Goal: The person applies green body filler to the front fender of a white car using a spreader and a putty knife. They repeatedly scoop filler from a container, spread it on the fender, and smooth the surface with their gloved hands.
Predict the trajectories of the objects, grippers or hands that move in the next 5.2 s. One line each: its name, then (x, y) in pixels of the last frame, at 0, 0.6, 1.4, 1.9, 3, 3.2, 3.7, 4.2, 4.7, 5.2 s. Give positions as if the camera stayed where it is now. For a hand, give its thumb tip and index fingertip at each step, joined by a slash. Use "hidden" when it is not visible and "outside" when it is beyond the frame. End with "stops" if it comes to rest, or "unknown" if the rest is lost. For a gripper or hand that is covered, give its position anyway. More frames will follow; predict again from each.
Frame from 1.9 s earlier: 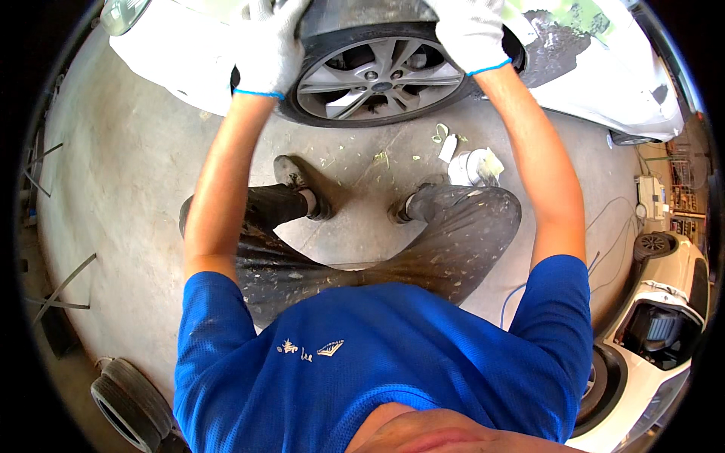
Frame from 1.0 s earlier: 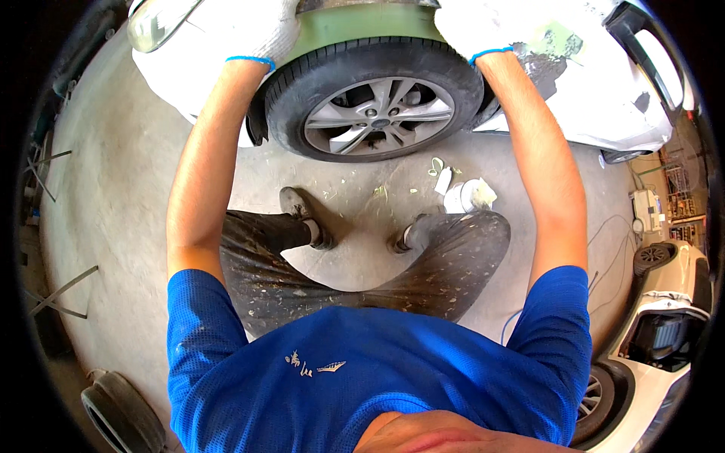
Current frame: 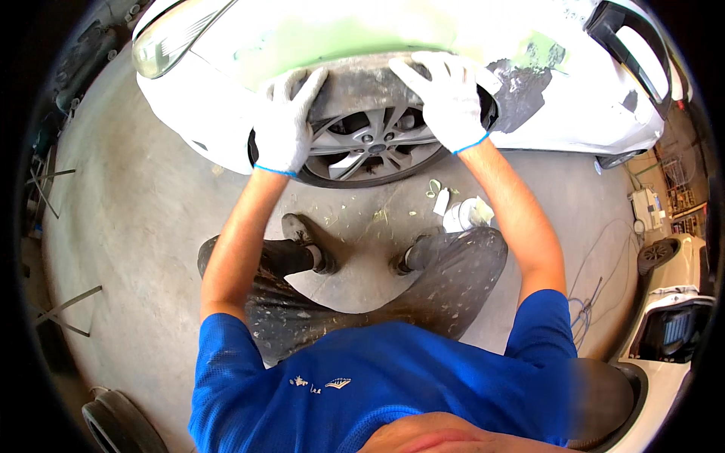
wide metal filler spreader blade: (360, 86) (348, 18) (364, 102) (381, 181) (181, 252) (193, 228) (189, 252) (188, 255) stops
small filler-coated scraper: (480, 212) (480, 212) (480, 212) (480, 212) (480, 212) (486, 213) (505, 186) (479, 26) (479, 18) (480, 51)
left hand: (298, 106)/(324, 70) (279, 35)/(309, 7) (316, 116)/(333, 93) (346, 209)/(358, 183) (186, 243)/(184, 248) (202, 221)/(193, 221) (196, 239)/(191, 238) (193, 246)/(191, 244) stops
right hand: (426, 87)/(396, 64) (418, 19)/outside (415, 103)/(389, 86) (423, 173)/(424, 171) (474, 235)/(482, 223) (470, 233)/(477, 221) (510, 193)/(512, 186) (492, 51)/(487, 29) (492, 41)/(483, 21) (496, 66)/(487, 45)

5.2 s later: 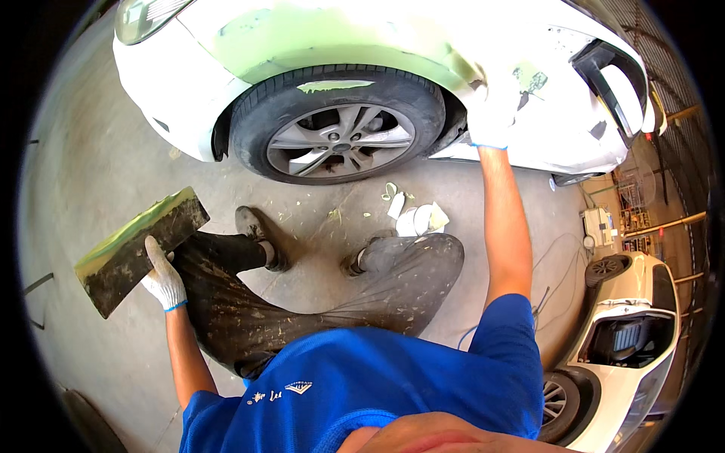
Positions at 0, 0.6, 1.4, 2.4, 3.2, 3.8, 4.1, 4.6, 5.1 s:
wide metal filler spreader blade: (142, 250) (143, 249) (143, 250) (144, 254) (144, 251) (142, 253) (140, 247) (201, 216) (242, 228)
small filler-coated scraper: (469, 68) (452, 93) (489, 111) outside (342, 39) (376, 76) (379, 182) (403, 194) (401, 200)
left hand: (149, 237)/(145, 234) (150, 236)/(148, 233) (152, 237)/(148, 233) (152, 239)/(151, 235) (151, 236)/(148, 233) (151, 237)/(146, 233) (150, 235)/(147, 229) (220, 224)/(197, 194) (283, 232)/(255, 195)
right hand: (482, 85)/(478, 65) (460, 98)/(455, 81) (499, 113)/(501, 97) outside outside (392, 76)/(388, 55) (391, 178)/(389, 159) (418, 196)/(423, 172) (420, 200)/(418, 175)

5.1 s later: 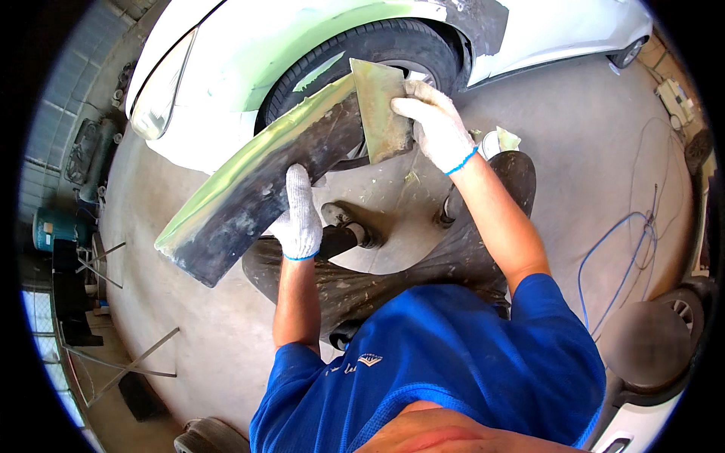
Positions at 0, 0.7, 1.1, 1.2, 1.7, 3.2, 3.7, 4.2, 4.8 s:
wide metal filler spreader blade: (266, 176) (330, 146) (360, 202) (367, 202) (398, 227) (420, 223) (417, 226) (416, 230) (398, 192)
small filler-coated scraper: (382, 109) (375, 107) (451, 75) (483, 60) outside outside outside outside (508, 73)
left hand: (292, 166)/(271, 154) (384, 176)/(376, 157) (371, 220)/(364, 212) (377, 221)/(372, 215) (399, 239)/(392, 241) (419, 237)/(411, 241) (417, 239)/(408, 244) (414, 243)/(408, 246) (405, 204)/(397, 204)
right hand: (397, 100)/(389, 85) (394, 101)/(386, 79) (471, 79)/(466, 62) (496, 59)/(490, 43) outside outside outside outside (518, 77)/(512, 63)

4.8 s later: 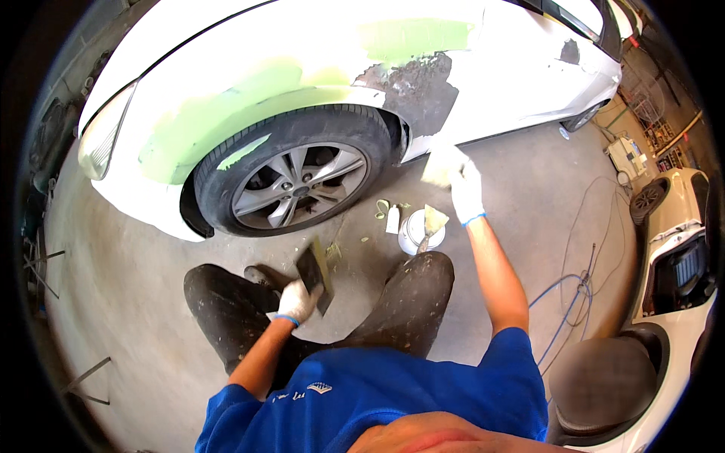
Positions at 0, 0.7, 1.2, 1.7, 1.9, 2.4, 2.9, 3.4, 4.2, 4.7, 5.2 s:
wide metal filler spreader blade: (315, 274) (363, 238) (410, 199) (418, 192) (417, 194) (369, 186) (286, 224) (287, 254) (420, 133) (410, 43) (411, 40)
small filler-coated scraper: (442, 165) (417, 225) (443, 198) (447, 169) (444, 168) (500, 139) (441, 175) (412, 210) (437, 188) stops
low metal-framed stool: hidden hidden (348, 349) (437, 268) hidden hidden hidden hidden hidden hidden hidden
left hand: (320, 287)/(313, 284) (329, 268)/(327, 259) (383, 340)/(379, 339) (428, 281)/(422, 279) (399, 233)/(392, 226) (368, 181)/(347, 175) (288, 237)/(290, 239) (291, 267)/(292, 268) (394, 147)/(409, 131) (366, 60)/(392, 36) (364, 55)/(392, 30)
right hand: (452, 171)/(448, 154) (441, 241)/(432, 234) (464, 196)/(453, 190) (462, 165)/(452, 165) (461, 166)/(448, 162) (508, 127)/(501, 118) (447, 172)/(441, 170) (417, 203)/(413, 202) (447, 136)/(432, 124) (450, 51)/(432, 33) (460, 49)/(431, 29)

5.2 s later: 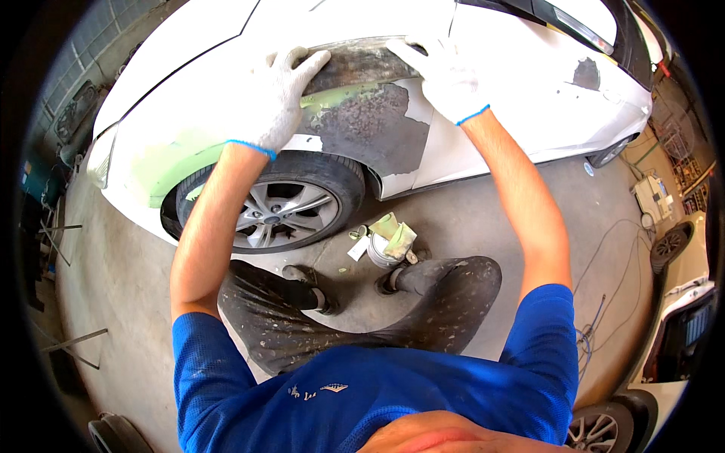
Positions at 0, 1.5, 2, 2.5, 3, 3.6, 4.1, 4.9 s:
wide metal filler spreader blade: (358, 65) (354, 35) (356, 35) (357, 66) (358, 39) (367, 65) (373, 56) (360, 32)
left hand: (294, 92)/(325, 57) (280, 61)/(320, 30) (278, 54)/(323, 28) (295, 87)/(324, 55) (278, 57)/(317, 34) (282, 83)/(322, 49) (300, 76)/(334, 48) (284, 50)/(322, 26)

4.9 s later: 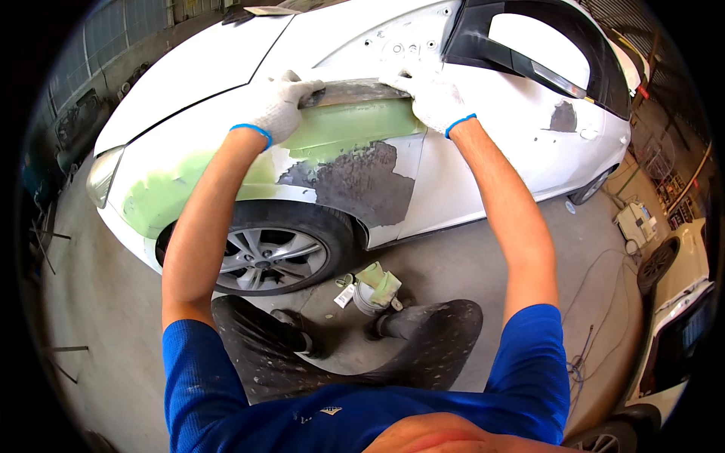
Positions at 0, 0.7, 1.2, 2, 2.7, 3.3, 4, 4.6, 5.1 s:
wide metal filler spreader blade: (356, 92) (355, 89) (358, 128) (351, 86) (355, 136) (353, 108) (355, 89) (351, 139) (346, 131)
left hand: (287, 104)/(322, 84) (288, 108)/(325, 84) (298, 141)/(324, 114) (286, 101)/(322, 80) (305, 156)/(326, 122) (291, 119)/(319, 97) (283, 98)/(318, 80) (289, 156)/(319, 125) (274, 153)/(314, 125)
right hand: (417, 92)/(387, 80) (420, 94)/(388, 80) (424, 125)/(387, 107) (418, 87)/(382, 68) (420, 134)/(388, 115) (411, 108)/(381, 90) (418, 93)/(390, 74) (409, 135)/(381, 118) (410, 130)/(380, 114)

